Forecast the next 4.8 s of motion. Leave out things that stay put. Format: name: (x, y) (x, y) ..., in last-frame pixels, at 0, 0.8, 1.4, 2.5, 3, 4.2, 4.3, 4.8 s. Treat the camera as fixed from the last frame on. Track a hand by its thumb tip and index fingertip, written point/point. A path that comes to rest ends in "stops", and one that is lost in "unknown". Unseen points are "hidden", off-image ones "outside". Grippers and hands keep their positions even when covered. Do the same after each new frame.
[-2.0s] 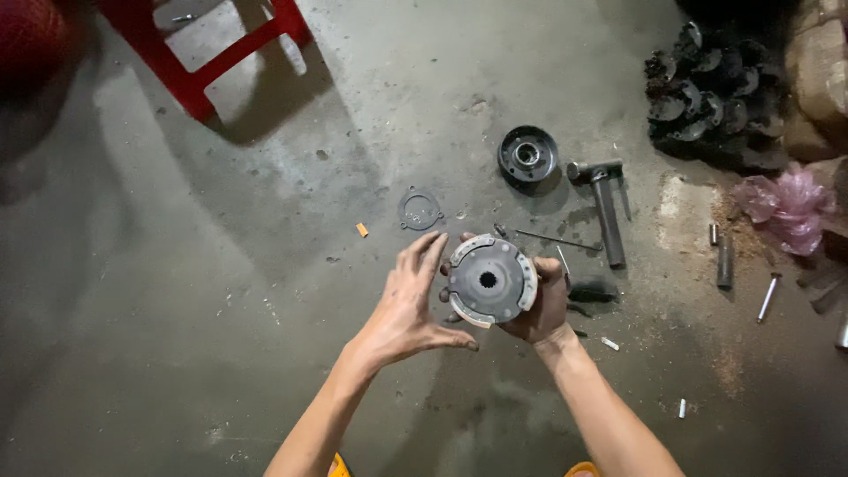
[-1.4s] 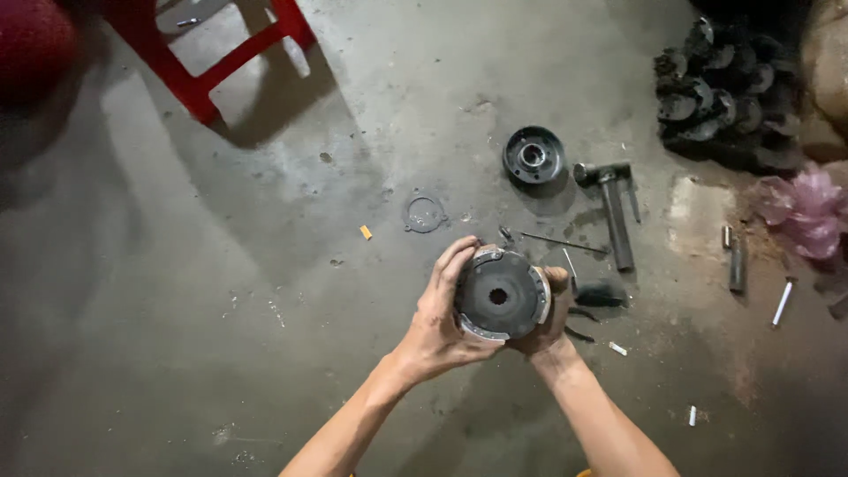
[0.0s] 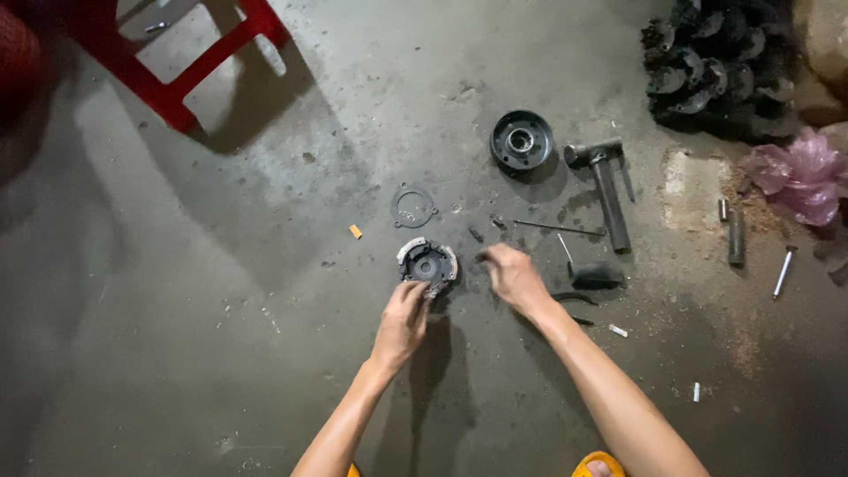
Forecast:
round three-shoe clutch assembly: (427, 268) (426, 262) (428, 269) (436, 256) (434, 255) (447, 252) stops
small dark coil spring: (476, 235) (476, 235) (476, 235) (451, 277) hidden hidden hidden hidden
small dark coil spring: (498, 221) (498, 221) (498, 221) (498, 221) (498, 221) (469, 261) (461, 274) hidden
left hand: (428, 302)/(429, 284) (426, 287)/(424, 284) (441, 301)/(398, 271) (448, 291)/(446, 286) (439, 278)/(433, 279) (455, 288)/(453, 254) (458, 302)/(466, 284) (452, 276)/(448, 274)
right hand: (486, 262)/(479, 264) (471, 261)/(465, 252) (447, 270)/(451, 254) (455, 285)/(453, 280) (456, 255)/(460, 242) (470, 264)/(469, 268) (468, 276)/(470, 283) (478, 257)/(469, 236)

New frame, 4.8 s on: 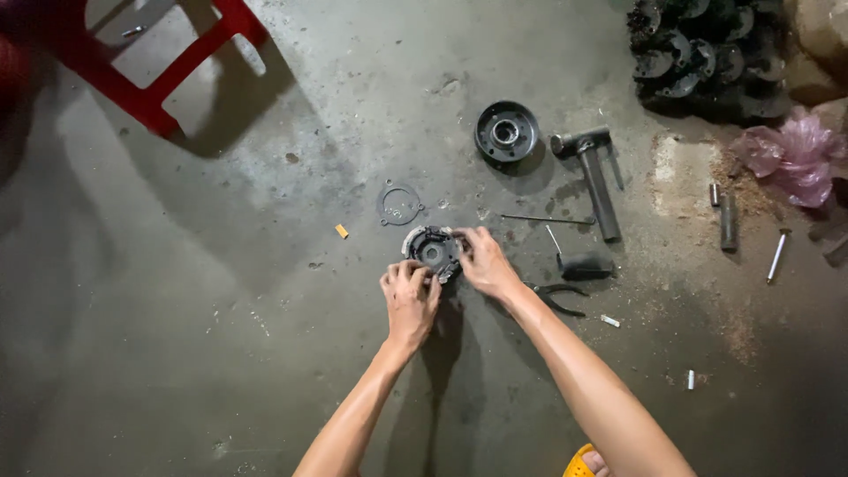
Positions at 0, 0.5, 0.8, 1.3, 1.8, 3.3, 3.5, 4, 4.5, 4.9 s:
round three-shoe clutch assembly: (432, 253) (428, 255) (429, 262) (443, 267) (438, 273) (435, 286) (439, 283) (447, 270) (452, 278) (454, 280)
long thin metal hook rod: (546, 219) (546, 219) (540, 224) (507, 229) (465, 261) hidden hidden (477, 265) (461, 285) (455, 284)
left hand: (436, 277)/(432, 276) (437, 275)/(435, 271) (450, 297)/(410, 244) (426, 275)/(405, 245) (425, 279)/(416, 246) (432, 279)/(421, 268) (429, 283)/(415, 258) (445, 289)/(417, 261) (440, 283)/(428, 259) (441, 280)/(430, 267)
right hand: (463, 256)/(454, 235) (448, 261)/(457, 242) (512, 230)/(520, 218) (497, 235)/(498, 232) (466, 263)/(477, 266) (428, 258)/(432, 266) (467, 259)/(474, 263) (483, 268)/(491, 274) (470, 289)/(468, 290) (470, 287)/(461, 290)

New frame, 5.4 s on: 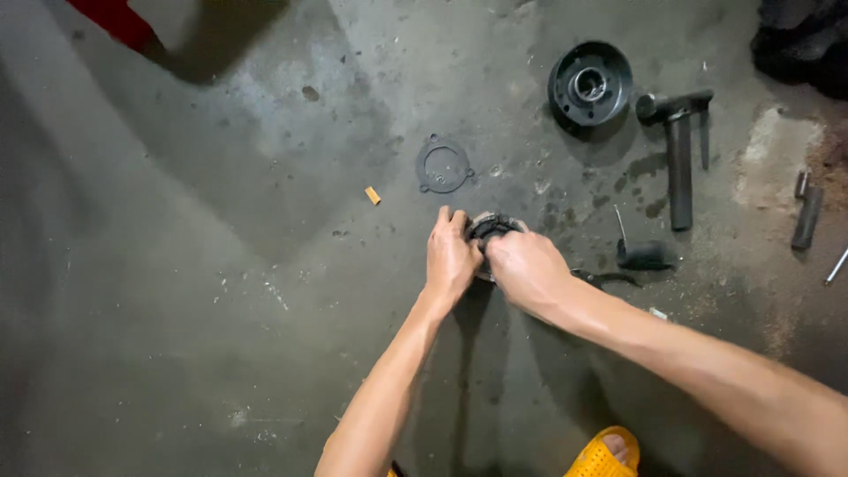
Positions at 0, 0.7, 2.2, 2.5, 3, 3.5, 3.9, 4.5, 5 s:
long thin metal hook rod: hidden hidden (547, 354) (547, 354) (547, 354) (547, 354) (574, 323) (522, 244) (505, 254)
dark metal pliers: (599, 281) hidden (565, 259) (535, 230) (553, 231) (603, 246) stops
left hand: (475, 244)/(467, 231) (489, 250)/(471, 235) (492, 270)/(488, 221) (492, 272)/(491, 224) (493, 271)/(491, 224) (495, 272)/(495, 222) (454, 255)/(474, 196) (471, 261)/(451, 215) (485, 243)/(470, 223)
right hand: (504, 266)/(508, 265) (560, 253)/(561, 251) (548, 256)/(547, 258) (517, 223)/(514, 226) (533, 214)/(523, 215) (535, 317)/(540, 290) (561, 321)/(562, 318) (515, 239)/(521, 236) (508, 249)/(498, 242)

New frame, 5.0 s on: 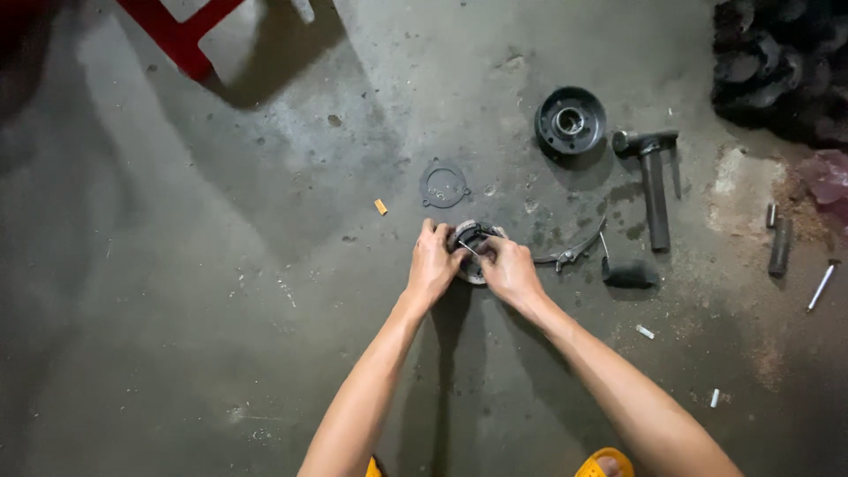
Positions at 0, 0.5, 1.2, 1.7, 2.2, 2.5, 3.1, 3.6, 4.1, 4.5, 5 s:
round three-shoe clutch assembly: (476, 252) (474, 255) (475, 264) (483, 255) (468, 260) (475, 264) (473, 262) (474, 262) (474, 273) (473, 282) (466, 265)
long thin metal hook rod: (478, 256) hidden hidden hidden hidden (538, 275) (487, 269) (469, 264) (523, 298) (573, 329) (645, 374)
left hand: (466, 253)/(454, 235) (461, 254)/(453, 241) (453, 260)/(437, 221) (457, 256)/(453, 253) (458, 261)/(443, 251) (456, 263)/(450, 248) (460, 266)/(452, 242) (456, 264)/(450, 248) (454, 255)/(446, 253) (461, 270)/(456, 261) (447, 250)/(439, 232)
right hand: (485, 258)/(478, 254) (474, 261)/(480, 263) (455, 238)/(456, 245) (452, 239)/(452, 242) (482, 255)/(484, 259) (519, 263)/(521, 264) (486, 267)/(481, 267) (478, 273)/(473, 272) (456, 261)/(465, 257) (474, 256)/(478, 259) (574, 258)/(571, 250)

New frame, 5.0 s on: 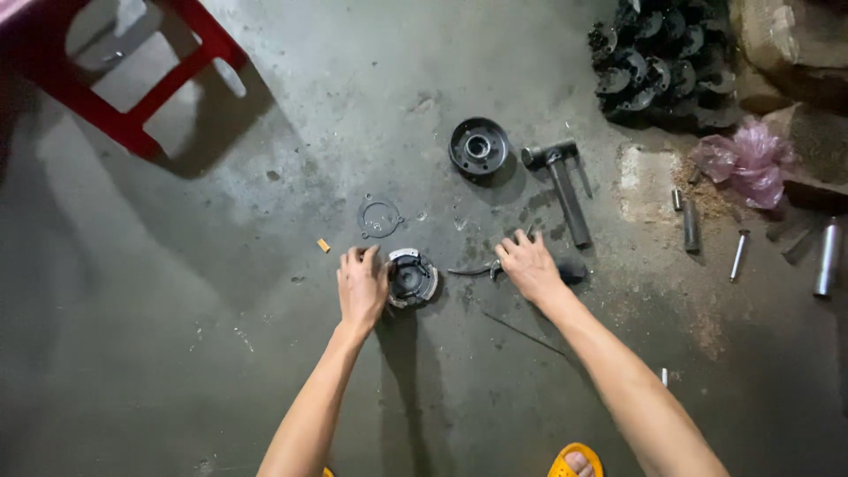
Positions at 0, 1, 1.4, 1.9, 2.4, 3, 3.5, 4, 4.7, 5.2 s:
round three-shoe clutch assembly: (409, 278) (409, 272) (409, 271) (408, 266) (411, 267) (406, 253) (416, 255) (414, 256) stops
flat metal ring with three tabs: (379, 217) (379, 217) (379, 217) (379, 217) (379, 217) (379, 217) (379, 217) (379, 217) (375, 207) (365, 260)
dark metal pliers: (497, 266) (458, 272) (495, 251) (443, 261) (451, 249) (443, 240) (453, 236) (487, 245) (505, 271) (505, 271)
left hand: (388, 266)/(378, 251) (429, 257)/(423, 253) (428, 257)/(413, 255) (429, 291)/(392, 242) (408, 292)/(422, 247) (426, 281)/(390, 236) (421, 290)/(401, 241) (427, 290)/(400, 242) (357, 200)/(346, 202) (351, 261)/(344, 259)
right hand: (507, 258)/(503, 251) (462, 275)/(462, 266) (480, 240)/(474, 246) (432, 253)/(426, 253) (439, 243)/(431, 242) (430, 229)/(419, 229) (447, 224)/(437, 226) (468, 246)/(497, 247) (479, 342)/(477, 332) (438, 305)/(434, 298)

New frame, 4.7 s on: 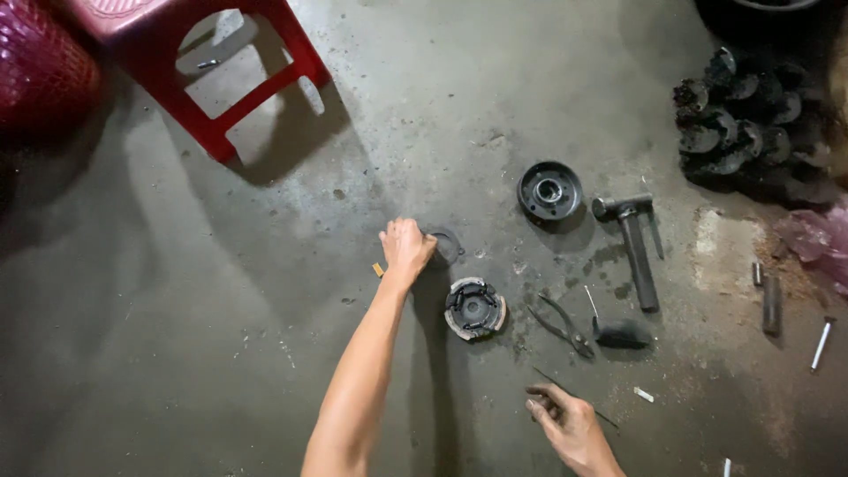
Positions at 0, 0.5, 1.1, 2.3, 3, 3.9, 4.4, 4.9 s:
flat metal ring with three tabs: (441, 248) (430, 305) (472, 308) (474, 298) stops
dark metal pliers: (567, 333) (567, 333) (567, 333) (564, 323) (506, 328) (550, 321) (544, 338) (520, 337)
left hand: (424, 238)/(413, 238) (415, 303)/(406, 297) (453, 316)/(441, 321) (480, 312)/(483, 328) (483, 315)/(489, 304) (486, 359)/(485, 357) (409, 257)/(418, 254) (408, 252)/(414, 248)
right hand: (534, 409)/(531, 396) (496, 362)/(491, 352) (490, 309)/(497, 312) (562, 335)/(576, 332) (492, 345)/(506, 326) (553, 295)/(546, 315) (541, 334)/(521, 338) (516, 341)/(501, 348)

